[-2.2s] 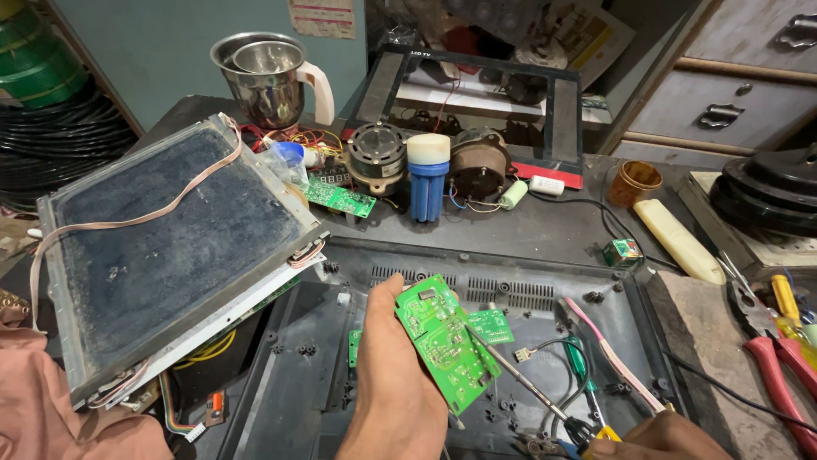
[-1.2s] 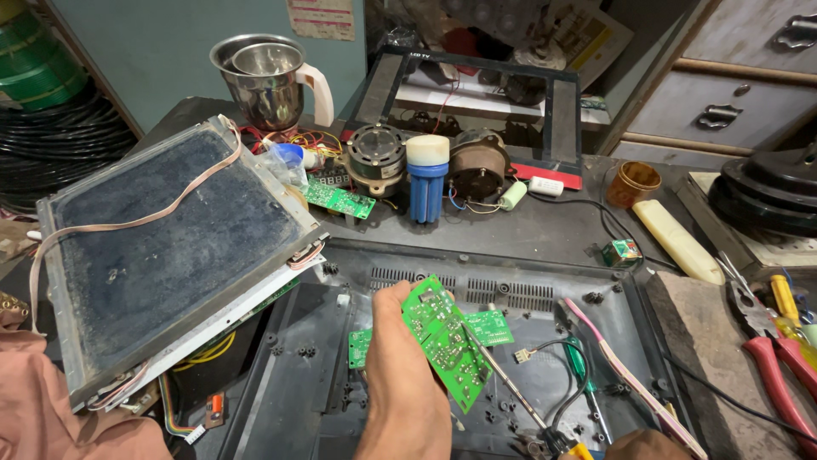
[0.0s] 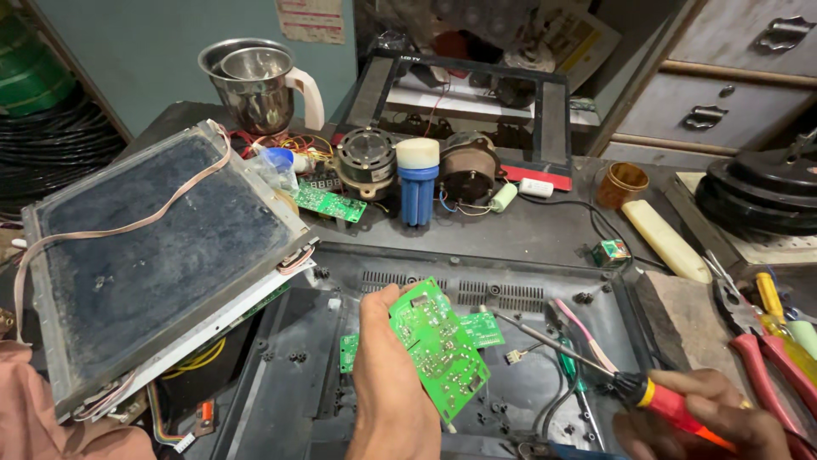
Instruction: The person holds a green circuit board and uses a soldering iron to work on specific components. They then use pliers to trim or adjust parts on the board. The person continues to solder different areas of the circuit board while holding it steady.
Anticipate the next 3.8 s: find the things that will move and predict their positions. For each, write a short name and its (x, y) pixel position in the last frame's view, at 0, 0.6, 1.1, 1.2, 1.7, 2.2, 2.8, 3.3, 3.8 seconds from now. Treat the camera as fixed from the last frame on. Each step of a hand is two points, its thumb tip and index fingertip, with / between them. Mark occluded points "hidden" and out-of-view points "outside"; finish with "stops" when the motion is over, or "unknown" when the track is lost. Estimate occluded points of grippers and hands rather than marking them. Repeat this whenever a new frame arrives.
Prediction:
green circuit board: (439, 349) (450, 359) stops
red-handled soldering iron: (625, 385) (607, 386) (602, 386) (604, 386) (602, 389) (599, 390) (595, 392) stops
left hand: (383, 286)/(421, 288) (398, 290)/(440, 296) (400, 289)/(446, 297) (400, 288)/(446, 298) (401, 290)/(447, 301) (400, 291)/(446, 301) stops
right hand: (688, 401)/(657, 373) (679, 400)/(631, 383) (671, 399)/(628, 383) (672, 398)/(628, 383) (665, 395)/(624, 387) (667, 398)/(623, 392) (657, 402)/(625, 393) (654, 403)/(624, 401) (653, 404)/(620, 400)

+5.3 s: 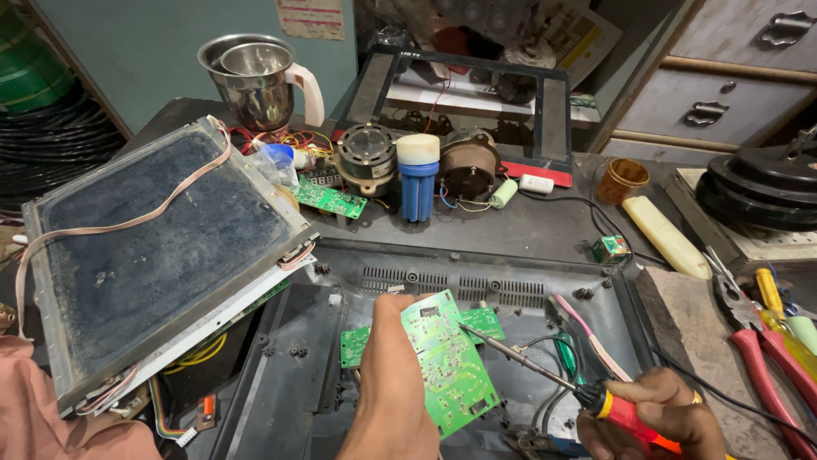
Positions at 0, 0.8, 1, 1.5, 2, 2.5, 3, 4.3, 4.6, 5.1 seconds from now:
green circuit board: (447, 362) (445, 364) (445, 365) (445, 367) (458, 365) (456, 363) (456, 364) (437, 357) (434, 350) (485, 354)
red-handled soldering iron: (590, 396) (594, 397) (597, 397) (599, 397) (610, 392) (621, 385) (616, 385) (776, 329) outside hidden
left hand: (400, 293)/(441, 303) (400, 289)/(443, 304) (401, 290)/(443, 306) (405, 290)/(446, 307) (405, 287)/(446, 303) (410, 287)/(451, 303) (409, 289)/(453, 304) (396, 297)/(431, 303) (380, 293)/(411, 302) (440, 283)/(481, 297)
right hand: (657, 411)/(625, 402) (662, 407)/(626, 395) (665, 408)/(622, 398) (666, 406)/(629, 398) (672, 404)/(634, 394) (681, 395)/(644, 419) (667, 387)/(637, 409) outside/(786, 341) outside outside

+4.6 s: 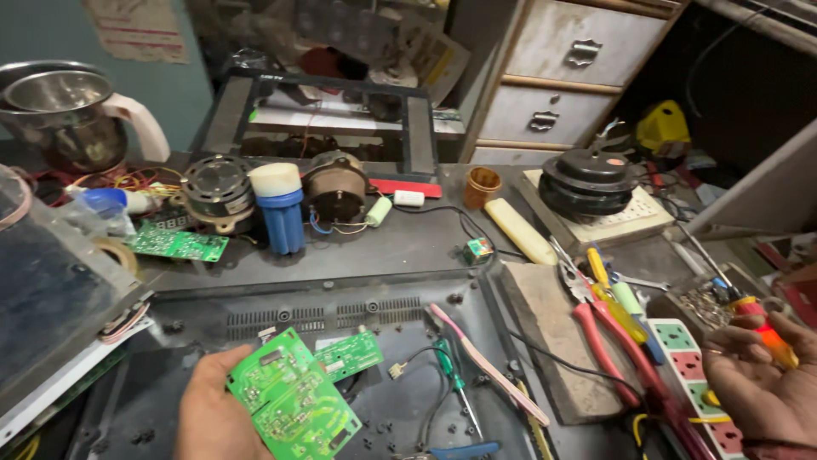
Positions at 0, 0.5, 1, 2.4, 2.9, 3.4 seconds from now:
green circuit board: (292, 399) (326, 397) (300, 412) (323, 422) (335, 435) (349, 435)
pink toothbrush: (486, 365) (486, 365) (486, 365) (431, 392) (428, 414) (425, 399)
left hand: (218, 355)/(258, 355) (267, 335)/(316, 338) (232, 338)/(298, 347) (274, 351)/(326, 354) (286, 354)/(335, 362) (307, 363)/(352, 363)
right hand: (780, 312)/(759, 312) (690, 292)/(674, 292) (621, 275)/(609, 275) (454, 394)/(444, 384) (445, 413)/(441, 406) (446, 399)/(436, 392)

